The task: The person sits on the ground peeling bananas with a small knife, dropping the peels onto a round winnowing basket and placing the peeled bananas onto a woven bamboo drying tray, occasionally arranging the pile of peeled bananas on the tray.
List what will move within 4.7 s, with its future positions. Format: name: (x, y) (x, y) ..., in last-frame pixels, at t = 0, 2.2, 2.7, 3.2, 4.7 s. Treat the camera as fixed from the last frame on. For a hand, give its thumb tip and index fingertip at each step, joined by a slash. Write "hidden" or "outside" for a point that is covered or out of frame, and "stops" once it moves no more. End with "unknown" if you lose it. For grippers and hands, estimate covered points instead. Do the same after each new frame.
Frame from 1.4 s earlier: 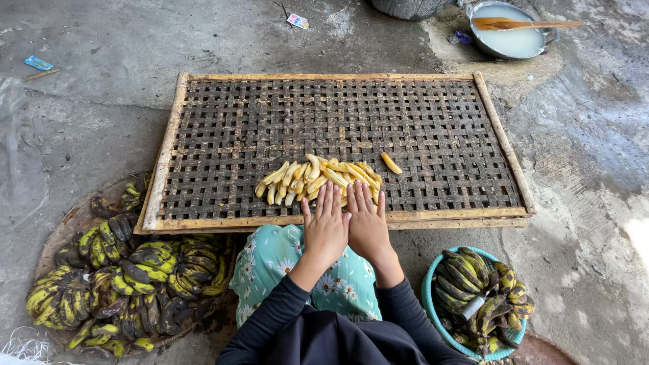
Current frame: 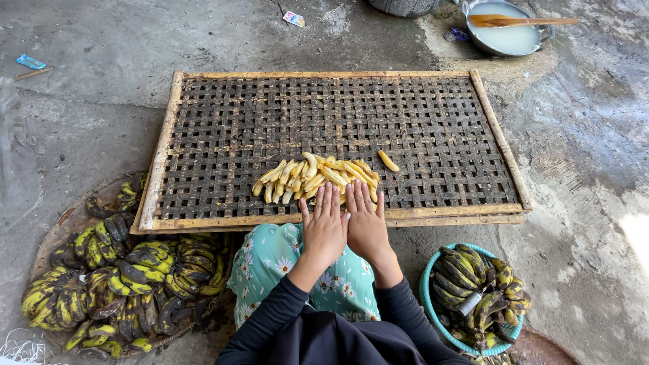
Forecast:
small kitchen knife: (471, 303) (471, 303) (471, 303) (471, 303) (494, 314)

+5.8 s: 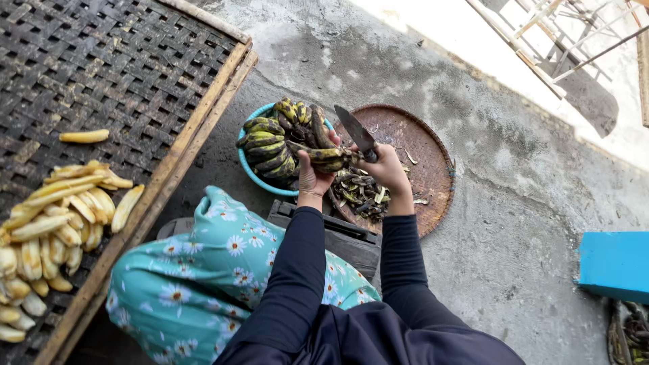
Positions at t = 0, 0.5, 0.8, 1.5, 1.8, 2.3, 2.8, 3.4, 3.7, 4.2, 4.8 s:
small kitchen knife: (358, 135) (345, 136) (407, 162) (375, 161) (382, 148) (345, 153) (346, 143) (341, 148) (370, 151) (390, 168) (405, 156)
small ripe banana: hidden hidden hidden (302, 142) (325, 166) (331, 157) (336, 157) (336, 160) (342, 161) (306, 135) (311, 140)
left hand: (299, 152)/(325, 127) (298, 138)/(298, 138) (298, 145)/(280, 140) (317, 132)/(298, 131) (317, 157)/(321, 152) (333, 160)/(330, 144) (338, 157)/(336, 146) (336, 159)/(337, 150) (340, 163)/(346, 152) (301, 141)/(289, 128) (303, 144)/(297, 132)
right hand: (358, 163)/(354, 150) (335, 150)/(342, 149) (377, 161)/(387, 163) (368, 166)/(365, 163) (357, 166)/(362, 165) (352, 171)/(358, 146) (350, 169)/(360, 144) (347, 173)/(358, 150) (376, 162)/(357, 167) (397, 167)/(379, 168) (390, 166)/(403, 165)

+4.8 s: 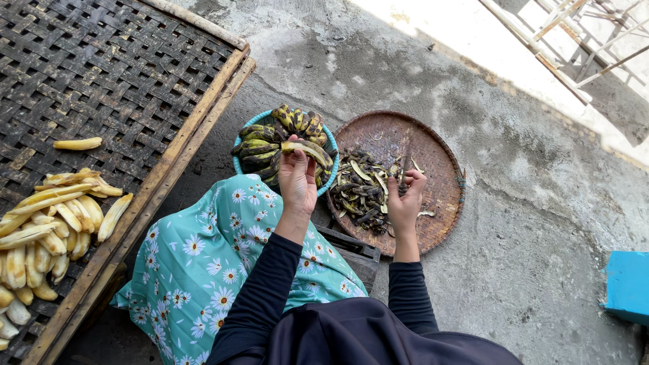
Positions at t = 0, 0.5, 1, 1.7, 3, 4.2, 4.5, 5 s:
small kitchen knife: (405, 168) (371, 160) (414, 175) (358, 169) (373, 152) (403, 144) (363, 140) (359, 138)
small ripe banana: (307, 149) (311, 158) (312, 155) (309, 151) (337, 169) (325, 167) (333, 168) (336, 166)
left hand: (299, 153)/(294, 141) (304, 159)/(308, 151) (321, 162)/(314, 152) (318, 155)/(311, 147) (334, 171)/(341, 160) (338, 181)/(322, 157) (340, 180)/(330, 158) (341, 180)/(329, 157)
right hand: (390, 177)/(405, 176) (367, 177)/(392, 179) (401, 166)/(409, 169) (359, 178)/(360, 158) (358, 177)/(355, 170) (373, 168)/(381, 159) (337, 173)/(344, 162) (346, 167)/(347, 160)

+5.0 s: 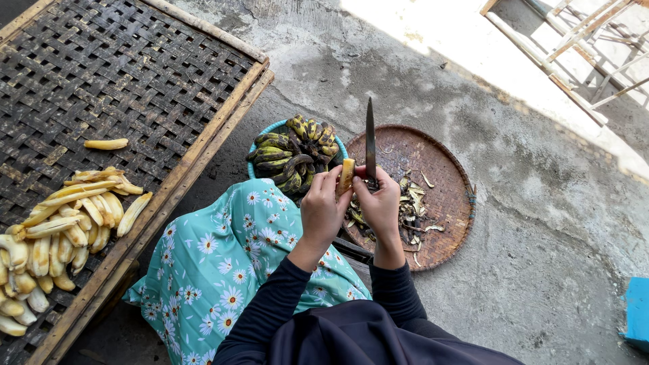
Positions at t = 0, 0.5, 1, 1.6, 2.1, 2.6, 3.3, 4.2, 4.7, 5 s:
small kitchen knife: (370, 149) (409, 148) (401, 144) (387, 156) (313, 172) (275, 211) (268, 210) (239, 175) (291, 138) (364, 157)
small ripe banana: (346, 175) (340, 176) (333, 169) (349, 187) (283, 174) (248, 184) (249, 201) (241, 194) (194, 183) (135, 173)
left hand: (350, 189)/(340, 166) (336, 177)/(341, 165) (329, 171)/(328, 160) (323, 172)/(339, 180) (258, 155)/(270, 147) (221, 155)/(239, 141) (223, 166)/(241, 160) (229, 170)/(243, 154) (203, 154)/(206, 156) (138, 153)/(104, 157)
right hand: (356, 177)/(357, 170) (385, 172)/(391, 164) (373, 176)/(380, 165) (364, 178)/(364, 165) (326, 195)/(322, 163) (293, 223)/(281, 192) (290, 222)/(276, 195) (269, 197)/(261, 166) (303, 151)/(312, 129) (347, 171)/(355, 164)

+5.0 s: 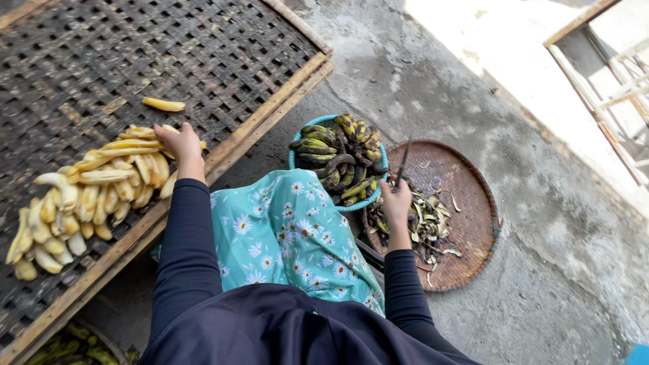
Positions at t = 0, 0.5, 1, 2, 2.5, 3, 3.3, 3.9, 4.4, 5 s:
small kitchen knife: (402, 168) (330, 145) (393, 165) (406, 181) (434, 194) (377, 173) (413, 181) (386, 201) (430, 197) (383, 195)
small dark overripe banana: hidden hidden (344, 154) (363, 173) (364, 162) (365, 164) (385, 207) (379, 204) (378, 211) (380, 202)
left hand: (186, 118)/(153, 115) (325, 149)/(316, 140) (352, 161)/(353, 151) (369, 173)/(369, 161) (371, 166)/(366, 157) (374, 174)/(366, 147) (374, 219)/(398, 189) (382, 193)/(394, 193) (380, 202)/(394, 198) (381, 193)/(389, 188)
right hand: (381, 178)/(390, 172) (338, 162)/(343, 150) (378, 191)/(385, 171) (417, 185)/(392, 181) (436, 204)/(442, 191) (391, 204)/(391, 178) (431, 190)/(431, 167) (404, 220)/(408, 185) (430, 197)/(427, 174) (396, 217)/(408, 181)

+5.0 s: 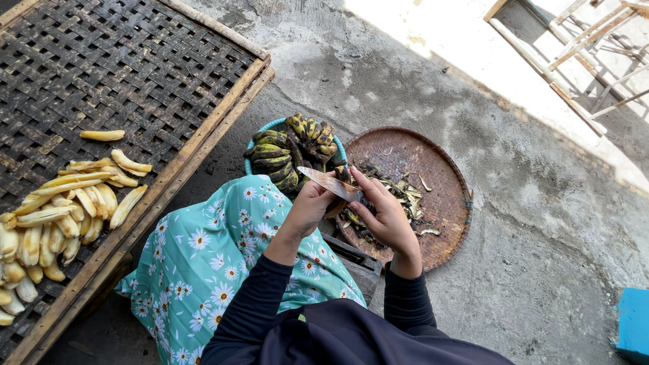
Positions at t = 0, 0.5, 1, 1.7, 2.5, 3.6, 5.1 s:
small kitchen knife: (335, 186) (360, 181) (386, 161) (376, 155) (362, 150) (361, 167) (349, 144)
small dark overripe banana: (340, 194) (345, 192) (335, 177) (340, 179) (335, 177) (335, 183) (330, 188)
left hand: (338, 185)/(347, 178) (341, 183)/(354, 175) (329, 173)/(332, 162) (335, 177)/(337, 164) (345, 180)/(339, 169) (340, 180)/(338, 165) (327, 167)/(333, 164)
right hand: (352, 205)/(356, 167) (370, 190)/(364, 167) (375, 182)/(391, 162) (357, 181)/(355, 176) (349, 179)/(347, 178) (355, 194)/(354, 190) (335, 176)/(335, 173)

